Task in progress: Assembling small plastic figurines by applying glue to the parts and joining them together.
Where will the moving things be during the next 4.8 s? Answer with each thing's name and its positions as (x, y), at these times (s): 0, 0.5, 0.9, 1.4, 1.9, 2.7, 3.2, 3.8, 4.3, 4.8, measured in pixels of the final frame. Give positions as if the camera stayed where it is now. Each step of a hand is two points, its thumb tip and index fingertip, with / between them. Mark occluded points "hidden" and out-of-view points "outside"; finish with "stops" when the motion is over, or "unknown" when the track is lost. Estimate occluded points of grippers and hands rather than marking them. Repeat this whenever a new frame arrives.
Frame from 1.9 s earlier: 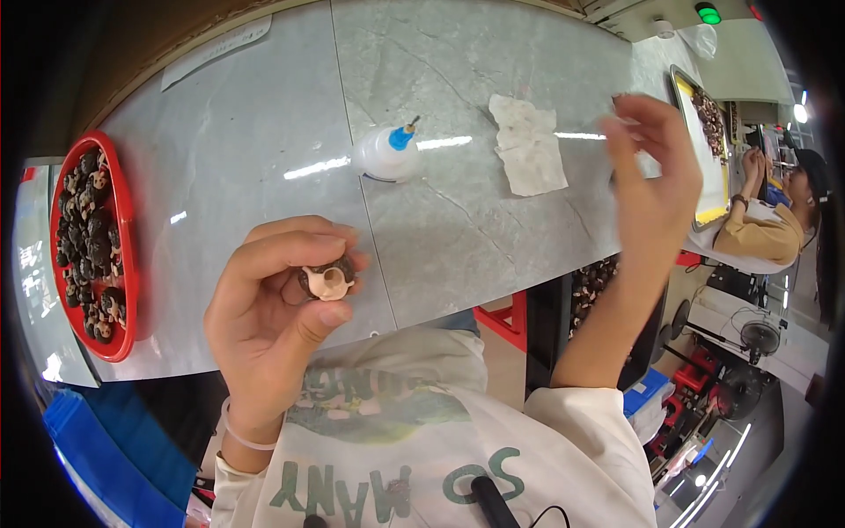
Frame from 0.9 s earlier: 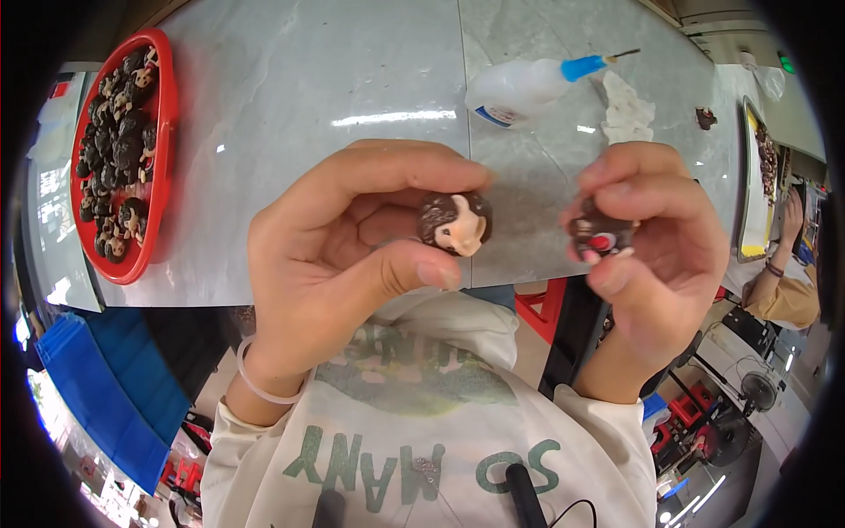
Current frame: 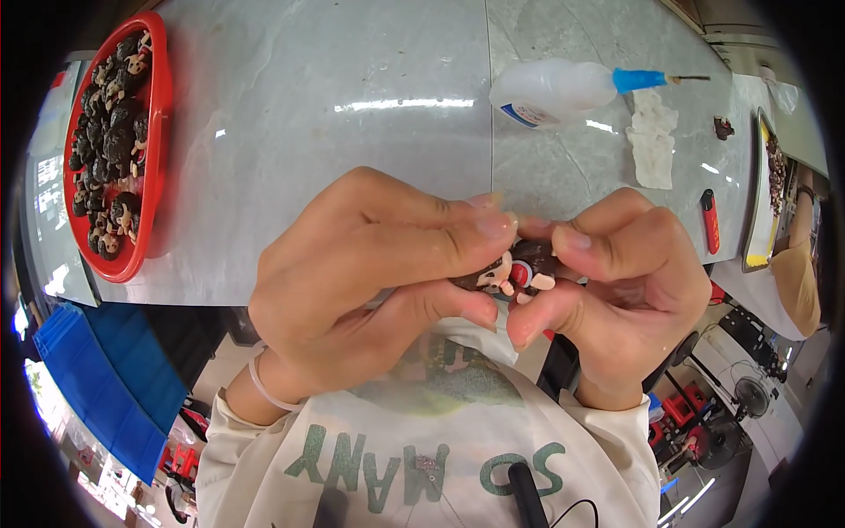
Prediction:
brown-haired figurine head: (483, 273) (490, 263) (507, 259) (493, 260) (480, 225) (484, 210) (273, 220) (91, 179) hidden hidden
brown figurine body with red bib: (533, 267) (533, 257) (535, 266) (509, 277) (507, 239) (518, 241) (288, 277) hidden hidden hidden
left hand: (496, 325)/(480, 235) (507, 312)/(498, 214) (522, 301)/(519, 201) (506, 291)/(514, 195) (476, 254)/(494, 161) (483, 280)/(482, 152) (321, 315)/(277, 136) (103, 204)/(83, 163) (126, 142)/(103, 93) (97, 184)/(98, 128)
right hand: (499, 343)/(569, 262) (508, 304)/(573, 240) (562, 265)/(571, 234) (546, 245)/(553, 231) (547, 230)/(550, 198) (509, 259)/(566, 233) (581, 252)/(610, 242) (583, 225)/(582, 219) (577, 227)/(572, 220) (531, 245)/(539, 231)

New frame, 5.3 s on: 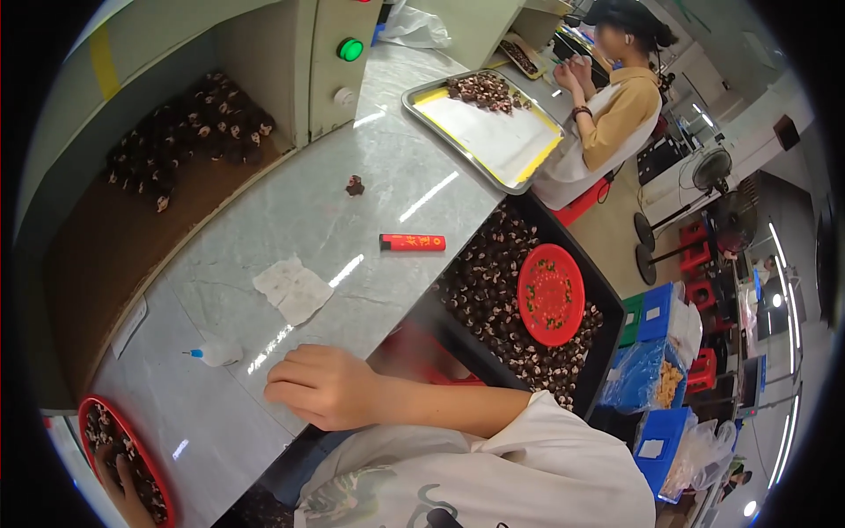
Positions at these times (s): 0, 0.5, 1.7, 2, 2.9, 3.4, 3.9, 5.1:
brown-haired figurine head: hidden hidden hidden hidden hidden (130, 183) (85, 285) (239, 416)
white glue bottle with blue nozzle: (218, 352) (218, 352) (218, 352) (218, 352) (218, 352) (218, 352) (218, 352) (260, 359)
left hand: (119, 460)/(99, 442) (112, 464)/(100, 450) (122, 464)/(105, 438) (126, 473)/(108, 444) (73, 335)/(75, 312) (142, 187)/(138, 176) (96, 290)/(90, 274) (256, 435)/(234, 395)
right hand: (296, 400)/(282, 395) (296, 400)/(286, 396) (303, 392)/(282, 391) (305, 394)/(283, 392) (308, 390)/(292, 385) (304, 394)/(290, 388) (274, 362)/(254, 341) (261, 365)/(273, 303)

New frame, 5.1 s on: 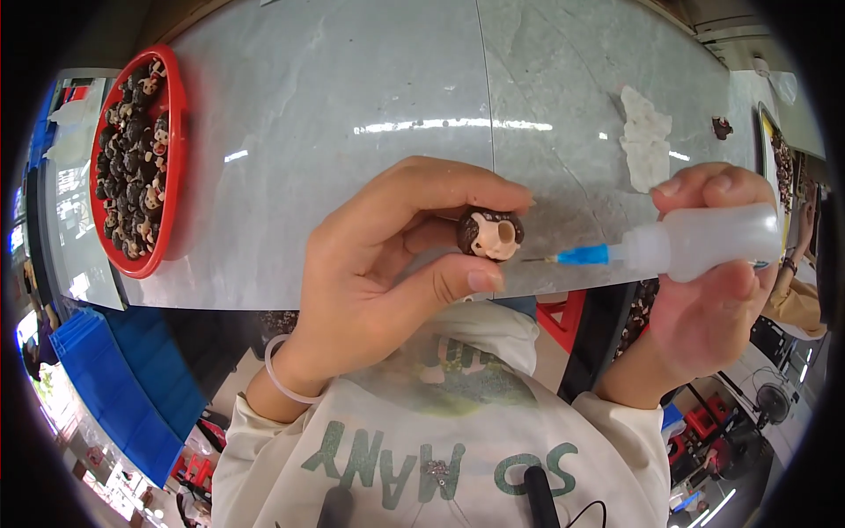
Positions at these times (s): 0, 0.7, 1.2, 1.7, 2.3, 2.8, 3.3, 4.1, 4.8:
brown-haired figurine head: (490, 234) (494, 238) (493, 249) (506, 239) (484, 244) (496, 241) (501, 243) (501, 255) (500, 286)
brown figurine body with red bib: (721, 128) (721, 128) (721, 128) (721, 128) (715, 133) (705, 144) (753, 178) (615, 274) (544, 278)
white glue bottle with blue nozzle: (700, 243) (690, 243) (672, 296) (663, 158) (546, 152) stops
left hand: (515, 300)/(499, 191) (527, 305)/(503, 194) (525, 311)/(506, 206) (522, 293)/(517, 206) (493, 282)/(498, 203) (501, 280)/(510, 198) (523, 292)/(506, 197) (514, 316)/(506, 211) (513, 333)/(502, 250)
right hand: (741, 285)/(692, 167) (715, 302)/(702, 181) (671, 354)/(701, 203) (640, 188)/(691, 134) (721, 150)/(725, 127) (709, 154)/(710, 128) (748, 182)/(746, 158) (610, 304)/(628, 242) (518, 312)/(575, 267)

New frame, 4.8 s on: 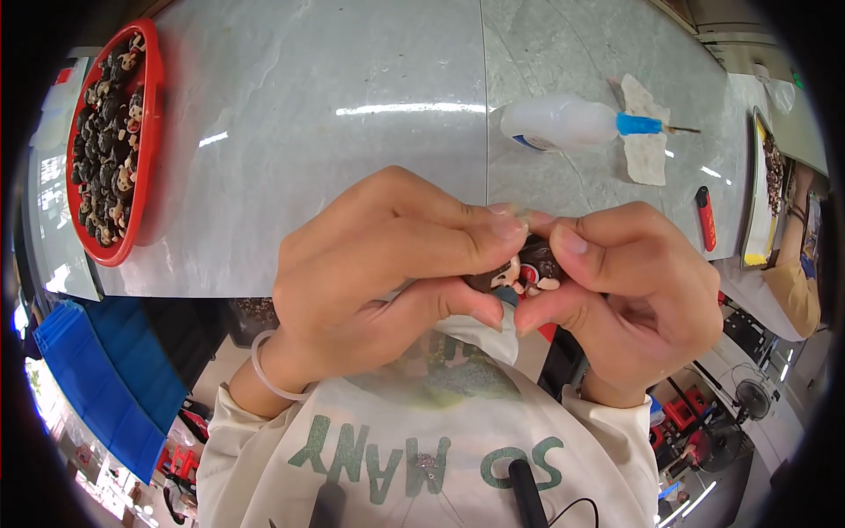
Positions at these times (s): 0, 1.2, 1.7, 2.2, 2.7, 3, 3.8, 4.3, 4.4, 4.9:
brown-haired figurine head: (492, 273) hidden (508, 261) (499, 236) (499, 233) (492, 235) (490, 239) (477, 238) (476, 234) (473, 222)
brown figurine body with red bib: (541, 265) (547, 279) (548, 254) (511, 255) (500, 258) (493, 259) stops
left hand: (506, 323)/(497, 235) (502, 327)/(504, 267) (502, 284)/(517, 210) (473, 262)/(505, 173) (465, 257)/(500, 164) (459, 255)/(492, 166) (473, 281)/(484, 174) (472, 285)/(472, 180) (472, 282)/(478, 178) (468, 279)/(481, 173)
right hand: (511, 301)/(574, 254) (539, 301)/(576, 262) (531, 311)/(587, 237) (534, 283)/(558, 214) (507, 297)/(566, 241) (497, 294)/(559, 250) (497, 299)/(551, 261) (490, 299)/(543, 260) (491, 300)/(548, 260) (493, 290)/(547, 255)

